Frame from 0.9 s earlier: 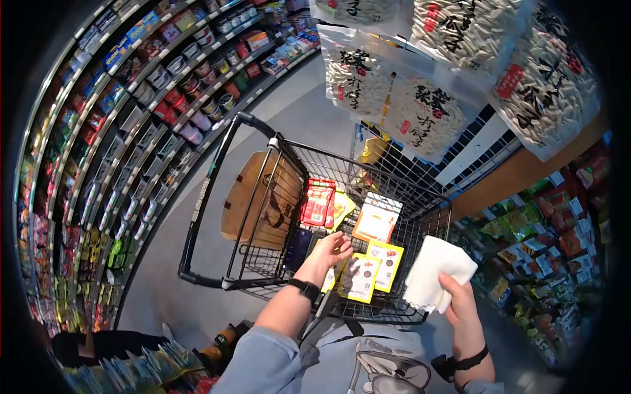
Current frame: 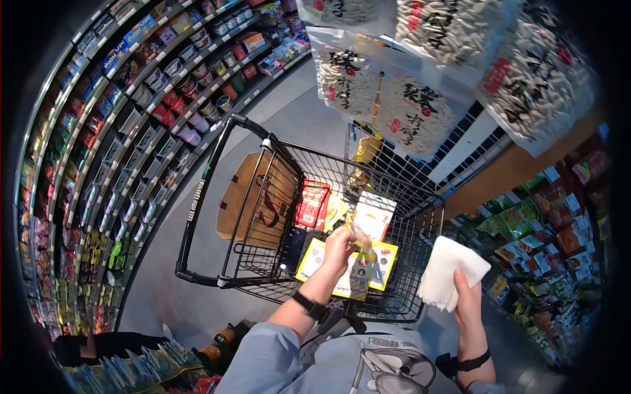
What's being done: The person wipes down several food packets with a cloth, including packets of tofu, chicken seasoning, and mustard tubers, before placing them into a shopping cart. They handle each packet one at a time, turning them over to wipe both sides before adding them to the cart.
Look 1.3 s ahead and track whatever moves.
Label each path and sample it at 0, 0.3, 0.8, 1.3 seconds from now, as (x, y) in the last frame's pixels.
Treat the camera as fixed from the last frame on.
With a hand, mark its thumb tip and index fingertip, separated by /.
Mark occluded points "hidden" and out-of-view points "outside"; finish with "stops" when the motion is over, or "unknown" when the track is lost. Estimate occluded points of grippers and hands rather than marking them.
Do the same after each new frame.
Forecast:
white cloth: (452, 273) (441, 271) (395, 300) (406, 319)
yellow chicken seasoning packet: (361, 244) (392, 272) (389, 312) (354, 328)
left hand: (351, 236)/(353, 232) (365, 275)/(388, 251) (358, 290)/(390, 273) (304, 332)/(334, 305)
right hand: (459, 272)/(460, 258) (432, 294)/(438, 268) (394, 331)/(382, 309) (399, 289)/(372, 284)

